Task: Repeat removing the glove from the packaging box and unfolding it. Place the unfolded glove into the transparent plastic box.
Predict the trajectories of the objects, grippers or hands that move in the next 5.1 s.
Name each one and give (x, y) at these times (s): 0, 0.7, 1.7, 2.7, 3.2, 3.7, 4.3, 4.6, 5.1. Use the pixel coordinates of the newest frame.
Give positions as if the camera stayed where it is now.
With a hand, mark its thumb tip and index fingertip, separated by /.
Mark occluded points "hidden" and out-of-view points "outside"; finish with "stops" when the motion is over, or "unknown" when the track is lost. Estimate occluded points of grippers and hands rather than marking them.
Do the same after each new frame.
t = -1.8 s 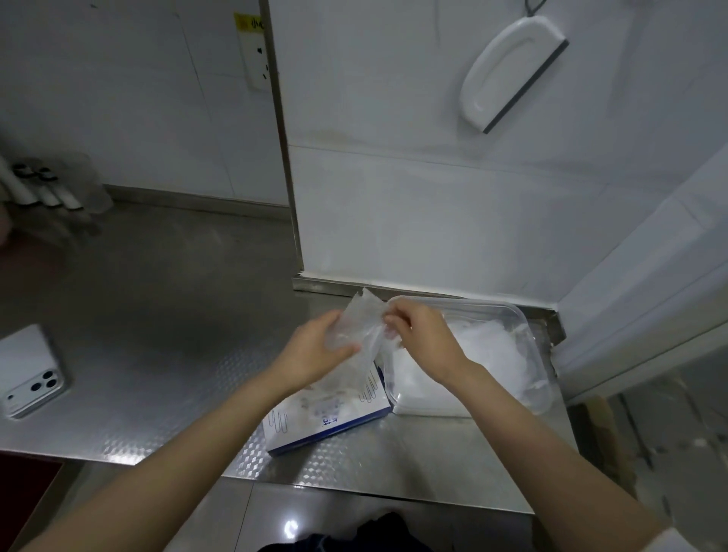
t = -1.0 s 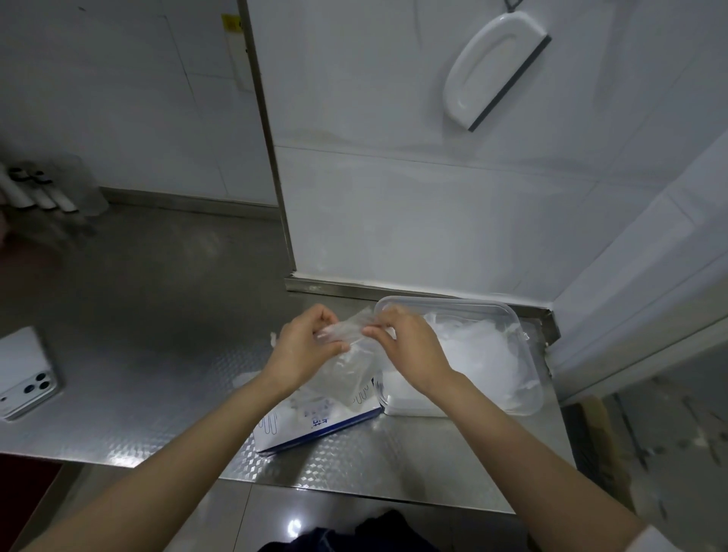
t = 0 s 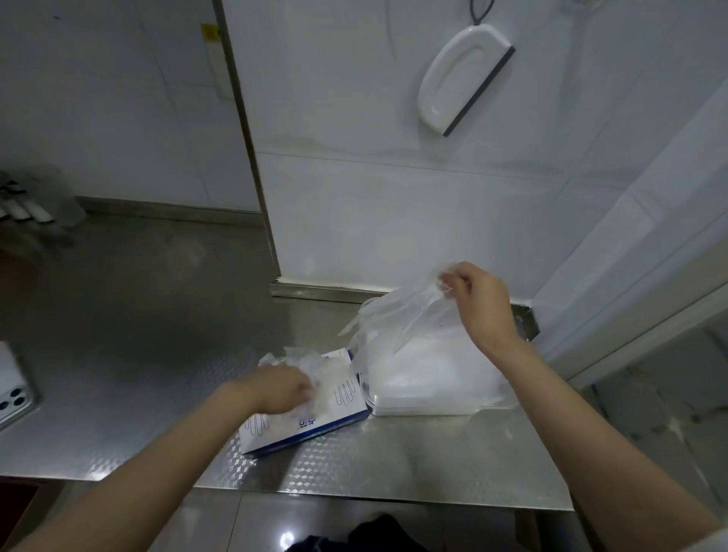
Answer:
clear disposable plastic glove: (400, 322) (400, 299) (417, 339) (421, 361) (422, 361) hidden hidden hidden hidden
clear disposable plastic glove: hidden hidden (292, 370) (292, 370) (292, 370) (292, 370) (302, 381) (317, 359) (344, 338)
left hand: (309, 388)/(302, 401) (398, 287)/(400, 286) (394, 337)/(380, 353) (382, 376)/(402, 344) (395, 348)/(406, 327) (299, 381)/(281, 348) (296, 417)/(306, 387) (298, 424)/(292, 391) (293, 401)/(290, 394)
right hand: (457, 276)/(439, 278) (406, 304)/(421, 283) (419, 295)/(421, 290) (436, 375)/(425, 343) (442, 347)/(427, 337) (311, 399)/(306, 347) (324, 362)/(329, 363) (350, 324)/(353, 334) (399, 307)/(391, 314)

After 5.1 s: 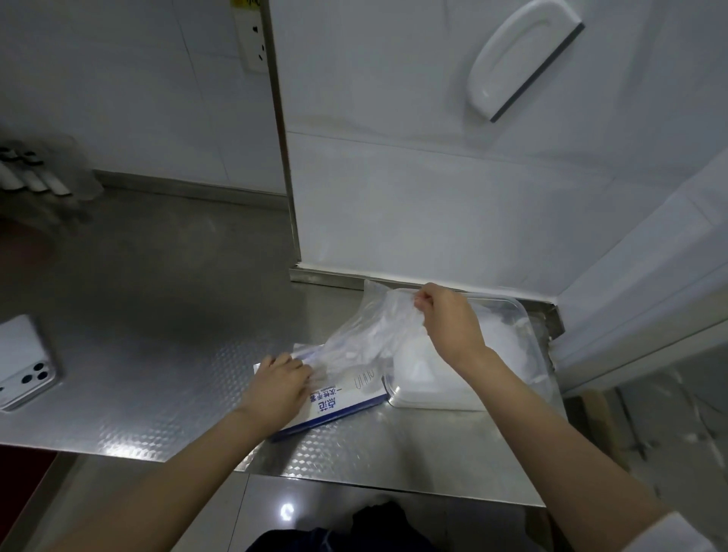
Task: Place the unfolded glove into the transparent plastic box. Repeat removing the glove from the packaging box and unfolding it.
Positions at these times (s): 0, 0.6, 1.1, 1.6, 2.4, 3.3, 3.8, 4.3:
clear disposable plastic glove: (370, 330) (405, 320) (414, 340) (410, 319) (430, 360) (462, 334) (451, 346) (446, 358)
left hand: (314, 390)/(310, 382) (330, 427)/(329, 381) (368, 319)/(356, 299) (397, 299)/(396, 309) (420, 319)/(417, 319) (420, 332)/(424, 334) (425, 340)/(442, 322) (410, 382)/(424, 339)
right hand: (427, 301)/(418, 308) (450, 289)/(445, 296) (438, 293)/(433, 299) (420, 301)/(429, 281) (446, 322)/(446, 324) (461, 362)/(440, 349) (454, 349)/(446, 326) (458, 376)/(449, 335)

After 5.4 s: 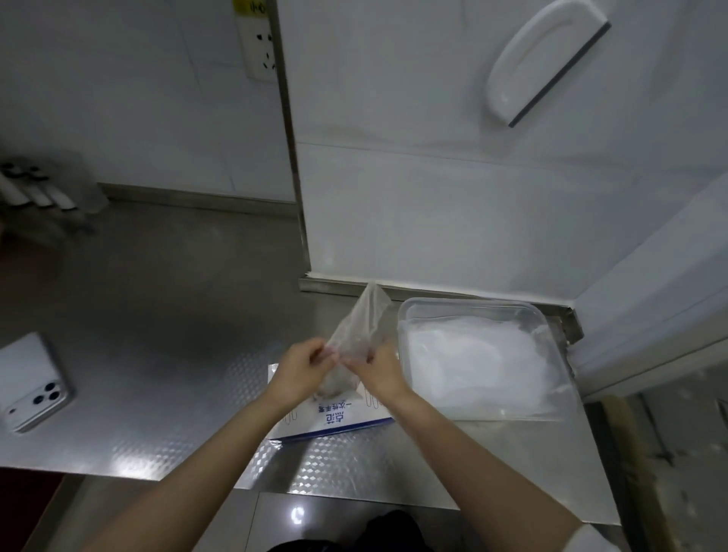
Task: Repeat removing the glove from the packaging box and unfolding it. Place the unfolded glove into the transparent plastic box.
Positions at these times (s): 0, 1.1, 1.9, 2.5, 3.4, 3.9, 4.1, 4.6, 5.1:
clear disposable plastic glove: (356, 336) (454, 380) (477, 340) (465, 356) (456, 360) hidden hidden hidden hidden
clear disposable plastic glove: hidden hidden hidden (329, 378) (329, 378) (329, 378) (328, 384) (348, 348) (382, 342)
left hand: (335, 356)/(331, 365) (422, 346)/(421, 336) (415, 342)/(435, 345) (440, 362)/(443, 339) (414, 340)/(429, 322) (324, 405)/(313, 358) (322, 406)/(312, 360) (322, 406)/(312, 358) (350, 331)/(338, 295)
right hand: (337, 356)/(349, 348) (473, 347)/(471, 354) (502, 374)/(464, 358) (471, 364)/(458, 340) (461, 344)/(448, 327) (350, 385)/(344, 347) (352, 377)/(346, 375) (390, 306)/(386, 317) (419, 303)/(423, 316)

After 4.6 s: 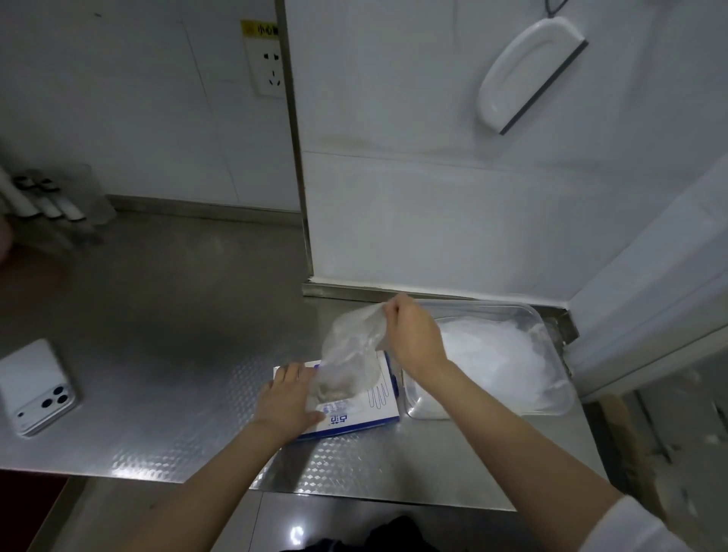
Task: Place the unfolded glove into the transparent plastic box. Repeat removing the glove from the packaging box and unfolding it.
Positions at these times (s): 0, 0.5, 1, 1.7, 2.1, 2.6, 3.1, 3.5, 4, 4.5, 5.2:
clear disposable plastic glove: (353, 345) (386, 336) (399, 325) (405, 333) (409, 336) (410, 323) (438, 334) (449, 338) (497, 254) (482, 330) (461, 358)
clear disposable plastic glove: hidden hidden hidden hidden hidden (305, 361) hidden hidden hidden hidden (337, 366)
left hand: (328, 404)/(317, 358) (354, 329)/(343, 295) (365, 343)/(360, 340) (360, 373)/(352, 335) (392, 343)/(391, 342) (340, 379)/(343, 386) (392, 327)/(389, 293) (433, 294)/(437, 296) (448, 248)/(451, 248) (428, 315)/(436, 322) (434, 368)/(446, 342)
right hand: (392, 305)/(389, 316) (420, 300)/(424, 313) (439, 302)/(437, 315) (438, 319)/(448, 320) (408, 331)/(423, 317) (435, 311)/(443, 308) (447, 309)/(451, 299) (465, 310)/(460, 290) (542, 240)/(540, 236) (468, 366)/(451, 350) (466, 371)/(458, 343)

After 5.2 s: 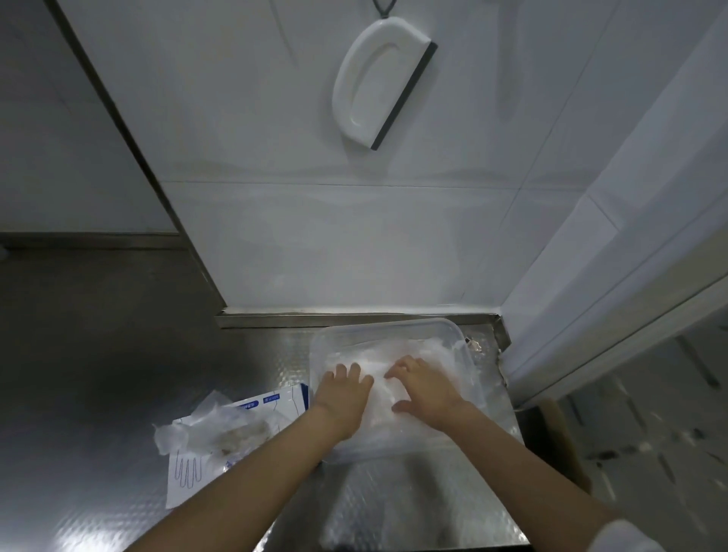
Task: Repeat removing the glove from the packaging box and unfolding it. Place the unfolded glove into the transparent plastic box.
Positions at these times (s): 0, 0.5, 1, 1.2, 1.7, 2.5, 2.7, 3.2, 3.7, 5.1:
clear disposable plastic glove: (210, 427) (210, 427) (210, 427) (215, 439) (201, 429) (305, 378) (326, 352) (376, 384) (394, 318) (386, 387)
left hand: (354, 400)/(369, 368) (361, 394)/(371, 365) (229, 430)/(212, 382) (224, 445)/(220, 398) (225, 434)/(213, 407) (322, 366)/(326, 354) (334, 351)/(340, 342) (346, 346)/(326, 308) (354, 278)/(352, 280) (348, 412)/(366, 371)
right hand: (389, 399)/(383, 368) (402, 387)/(393, 363) (269, 435)/(246, 389) (279, 431)/(271, 395) (283, 373)/(285, 387) (330, 330)/(332, 312) (324, 359)/(330, 335) (392, 327)/(392, 330) (419, 313)/(439, 312) (409, 403)/(395, 374)

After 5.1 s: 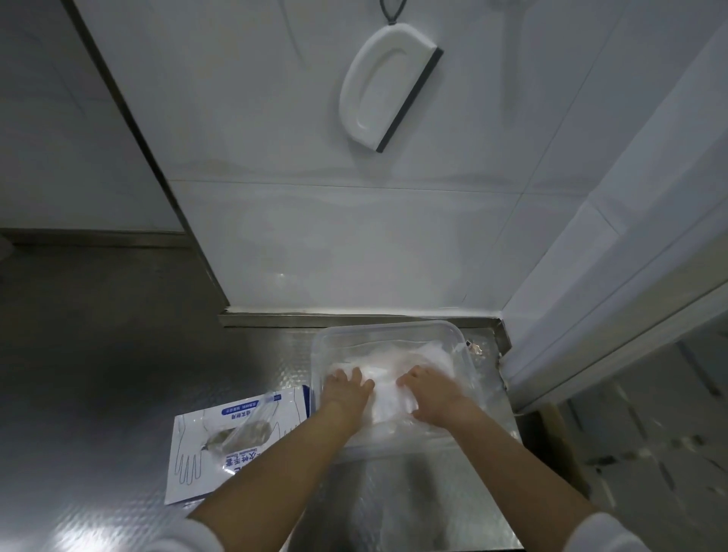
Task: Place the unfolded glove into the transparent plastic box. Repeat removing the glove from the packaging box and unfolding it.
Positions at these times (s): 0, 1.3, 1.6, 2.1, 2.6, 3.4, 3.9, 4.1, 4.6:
clear disposable plastic glove: (241, 432) (237, 439) (240, 429) (253, 386) (269, 404) (331, 408) (336, 450) (360, 412) (400, 318)
left hand: (349, 413)/(367, 372) (222, 466)/(229, 419) (222, 466)/(225, 422) (221, 466)/(224, 418) (283, 378)/(281, 364) (254, 352)/(247, 343) (342, 382)/(339, 370) (335, 354)/(324, 346) (355, 323)/(346, 329)
right hand: (409, 404)/(396, 375) (251, 444)/(253, 427) (259, 407)/(260, 396) (308, 320)/(317, 340) (275, 344)/(281, 352) (352, 337)/(357, 347) (356, 413)/(357, 393) (390, 389)/(402, 388) (466, 316)/(461, 317)

